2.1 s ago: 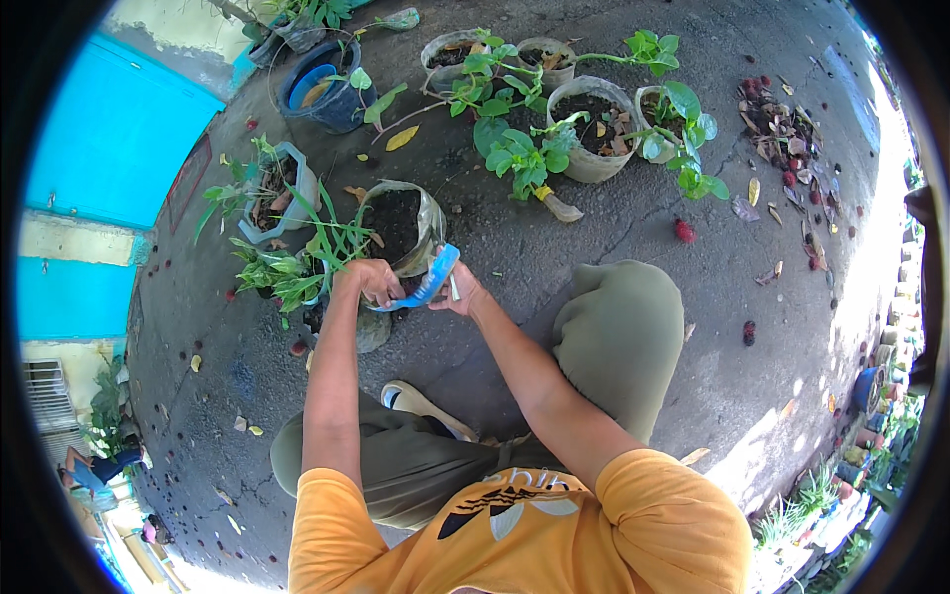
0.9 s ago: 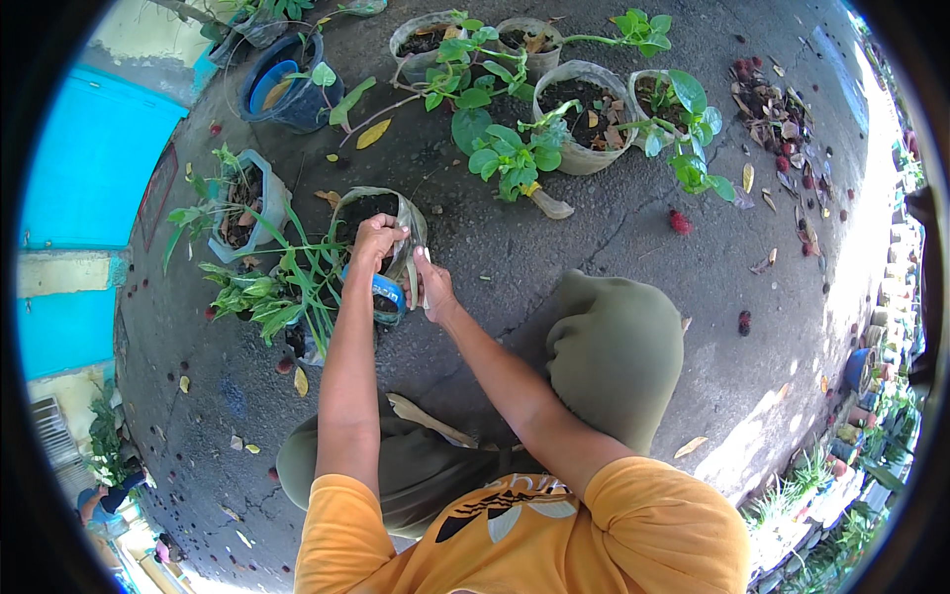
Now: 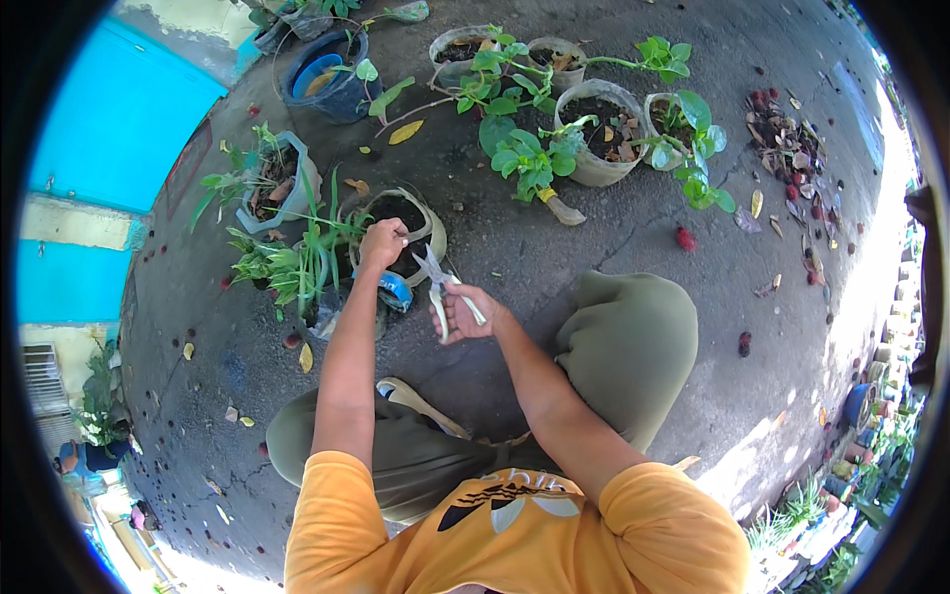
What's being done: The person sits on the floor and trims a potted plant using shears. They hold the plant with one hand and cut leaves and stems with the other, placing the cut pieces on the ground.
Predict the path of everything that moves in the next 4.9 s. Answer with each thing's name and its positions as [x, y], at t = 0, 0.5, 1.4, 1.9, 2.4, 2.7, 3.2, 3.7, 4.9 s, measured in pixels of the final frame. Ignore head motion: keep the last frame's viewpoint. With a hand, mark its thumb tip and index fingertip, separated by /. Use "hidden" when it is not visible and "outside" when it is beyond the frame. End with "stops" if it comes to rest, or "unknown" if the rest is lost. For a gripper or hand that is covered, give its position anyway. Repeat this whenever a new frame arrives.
white-handled pruning shears: [441, 282] [453, 269] [449, 274] [441, 277] [434, 273] [434, 273] [432, 273] [454, 282] [465, 264]
left hand: [405, 244]/[403, 235] [435, 229]/[422, 229] [428, 222]/[418, 223] [430, 220]/[419, 225] [424, 223]/[415, 231] [425, 224]/[420, 234] [424, 230]/[415, 239] [434, 222]/[415, 221] [424, 223]/[424, 226]
right hand: [448, 282]/[432, 309] [457, 269]/[436, 290] [447, 266]/[438, 297] [439, 260]/[430, 292] [439, 257]/[431, 287] [440, 256]/[431, 285] [438, 249]/[427, 282] [463, 272]/[442, 305] [462, 242]/[463, 288]

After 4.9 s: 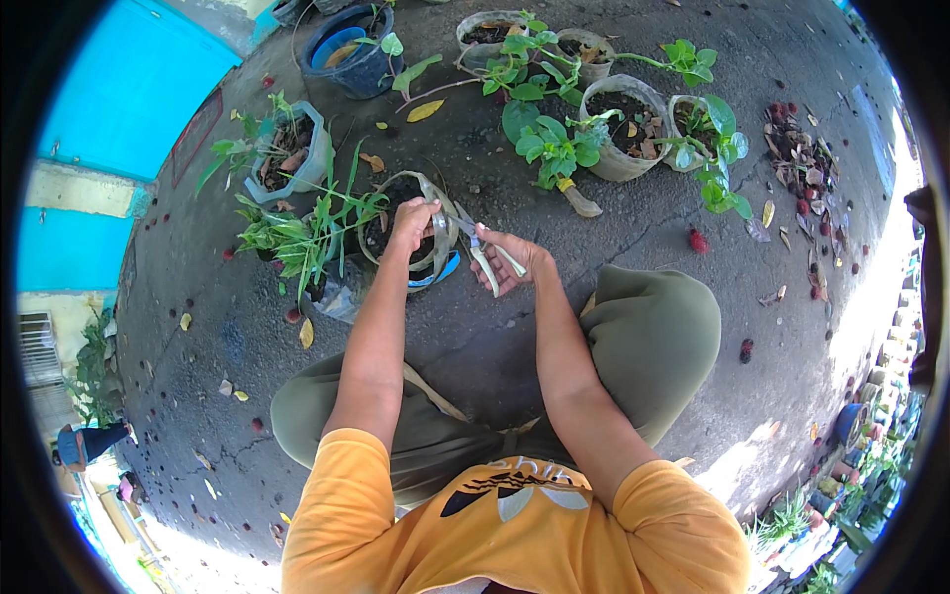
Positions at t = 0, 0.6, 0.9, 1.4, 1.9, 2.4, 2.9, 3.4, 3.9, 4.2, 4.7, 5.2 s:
white-handled pruning shears: [479, 247] [477, 246] [464, 250] [463, 254] [461, 253] [456, 247] [453, 244] [450, 240] [473, 242] [473, 245] [434, 248] [434, 253]
plastic bottle pot with narrow-leaved plant: [402, 223] [403, 222] [401, 222] [400, 221] [399, 221] [399, 220] [399, 222] [398, 223] [400, 226] [401, 225] [406, 184] [407, 181]
translucent plastic rim strip: [442, 241] [438, 240] [436, 243] [435, 241] [434, 240] [433, 240] [431, 242] [429, 242] [440, 235] [442, 227] [367, 213] [371, 217]
left hand: [440, 203]/[439, 206] [435, 210]/[427, 216] [435, 211]/[434, 215] [432, 208]/[431, 210] [432, 206]/[432, 209] [429, 208]/[431, 208] [425, 212]/[427, 213] [422, 213]/[428, 212] [444, 193]/[424, 197] [440, 198]/[431, 193] [429, 209]/[428, 201] [430, 201]/[423, 201]
right hand: [479, 224]/[476, 271] [479, 222]/[473, 273] [470, 225]/[458, 270] [464, 228]/[460, 269] [459, 226]/[454, 265] [453, 218]/[451, 258] [447, 214]/[449, 253] [446, 212]/[450, 250] [468, 241]/[454, 256] [459, 238]/[454, 242] [422, 236]/[410, 244] [422, 257]/[419, 259]

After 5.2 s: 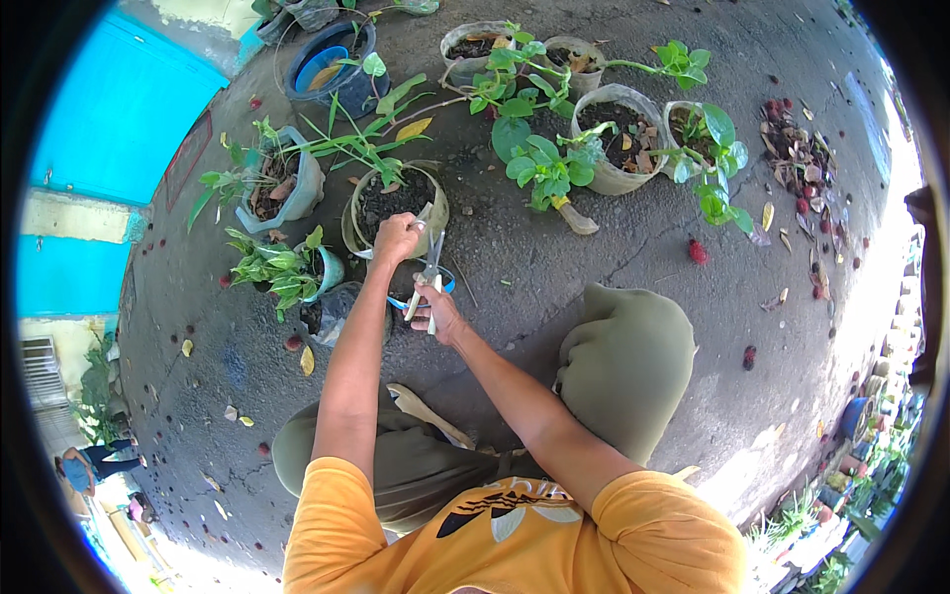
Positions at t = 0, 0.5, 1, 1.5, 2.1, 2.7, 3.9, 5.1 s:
white-handled pruning shears: [429, 279] [428, 276] [429, 265] [412, 265] [415, 259] [428, 249] [440, 228] [453, 203]
translucent plastic rim strip: [364, 245] [406, 260] [400, 262] [397, 254] [403, 255] [409, 254] stops
right hand: [417, 284]/[414, 285] [423, 268]/[418, 287] [434, 258]/[410, 278] [424, 250]/[406, 272] [427, 242]/[408, 264] [439, 230]/[411, 249] [453, 204]/[428, 237] [467, 180]/[448, 226]

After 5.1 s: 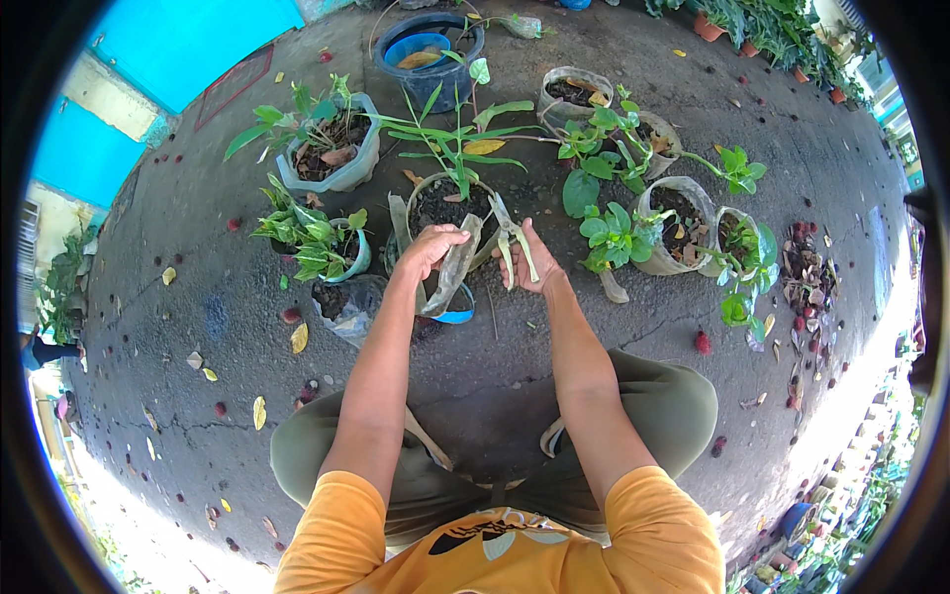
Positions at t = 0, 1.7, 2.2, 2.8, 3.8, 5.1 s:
white-handled pruning shears: [509, 235] [542, 216] [518, 211] [511, 209] [505, 204] [527, 270]
translucent plastic rim strip: [454, 267] [442, 260] [458, 247] [465, 260] [479, 260] [460, 288]
left hand: [469, 234]/[469, 239] [454, 217]/[454, 224] [472, 202]/[471, 209] [476, 228]/[473, 232] [486, 233]/[477, 241] [456, 274]/[451, 277]
right hand: [530, 218]/[497, 255] [525, 223]/[535, 226] [515, 233]/[544, 211] [503, 231]/[528, 216] [503, 219]/[519, 210] [513, 276]/[542, 264]

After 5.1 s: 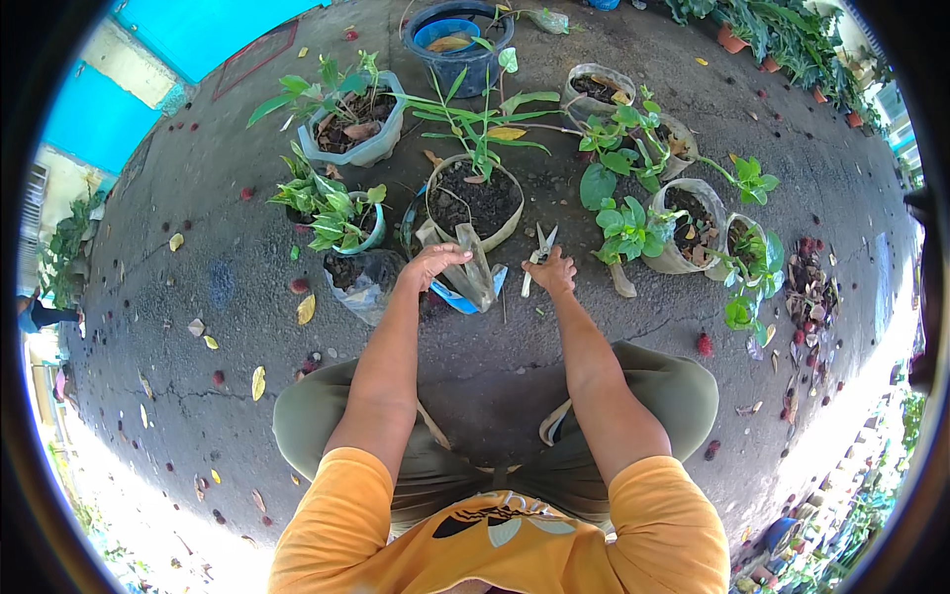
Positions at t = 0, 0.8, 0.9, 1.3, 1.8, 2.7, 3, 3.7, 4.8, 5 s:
blue plastic label strip: [462, 303] [462, 303] [462, 303] [462, 303] [497, 260] [701, 160] [818, 237] [800, 328] stops
translucent plastic rim strip: [472, 270] [437, 252] [436, 253] [533, 226] [539, 204] [753, 122] [835, 335] [785, 327] stops
knife with yellow-banded handle: [620, 278] [620, 278] [620, 278] [620, 278] [620, 278] [620, 278] [620, 278] [620, 278] [566, 179] [491, 224]
left hand: [469, 255]/[464, 258] [408, 234]/[415, 239] [402, 224]/[407, 230] [423, 218]/[417, 217] [484, 271]/[481, 267] [637, 158]/[642, 143] [627, 162]/[631, 149] [447, 210]/[446, 204] [445, 207]/[423, 192] [456, 221]/[437, 208]
right hand: [524, 263]/[554, 253] [451, 313]/[453, 301] [461, 308]/[463, 297] [593, 234]/[593, 217] [580, 213]/[581, 198] [725, 155]/[734, 157] [806, 235]/[779, 234] [570, 264]/[595, 239] [586, 187]/[591, 166] [522, 229]/[514, 215]

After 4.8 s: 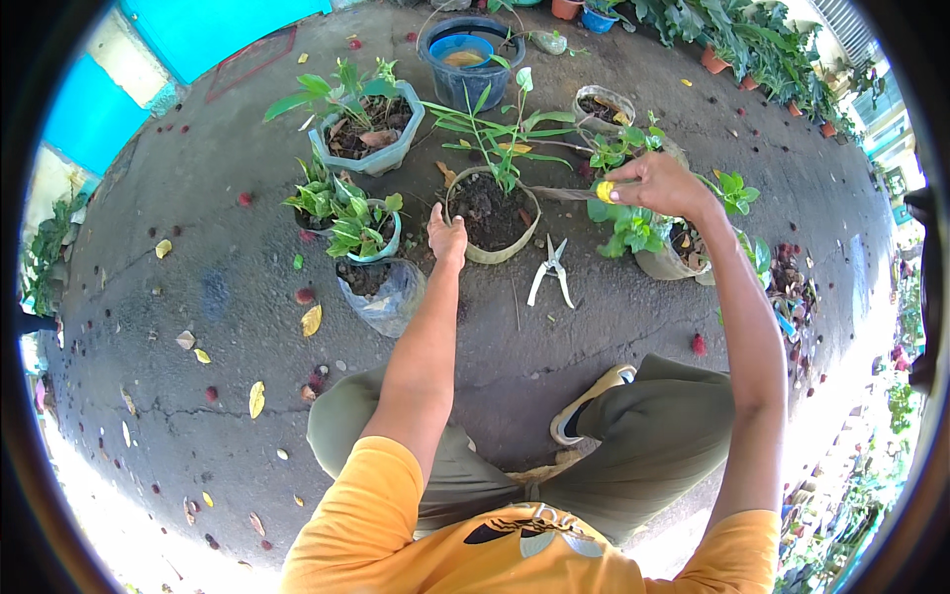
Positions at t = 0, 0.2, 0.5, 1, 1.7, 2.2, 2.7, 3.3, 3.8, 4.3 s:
knife with yellow-banded handle: [601, 192] [536, 230] [551, 244] [522, 266] [521, 243] [506, 243] [508, 256] [545, 261] [552, 264] [575, 239]
left hand: [459, 217]/[436, 203] [468, 232]/[447, 219] [461, 236]/[442, 219] [471, 251]/[452, 236] [471, 244]/[457, 228] [449, 219]/[442, 214] [456, 241]/[446, 234] [464, 248]/[453, 244] stops
right hand: [613, 199]/[613, 180] [556, 236]/[546, 224] [567, 255]/[562, 238] [534, 288]/[530, 264] [533, 251]/[535, 250] [513, 259]/[513, 239] [519, 268]/[512, 248] [566, 266]/[548, 253] [568, 272]/[551, 254] [591, 251]/[575, 234]

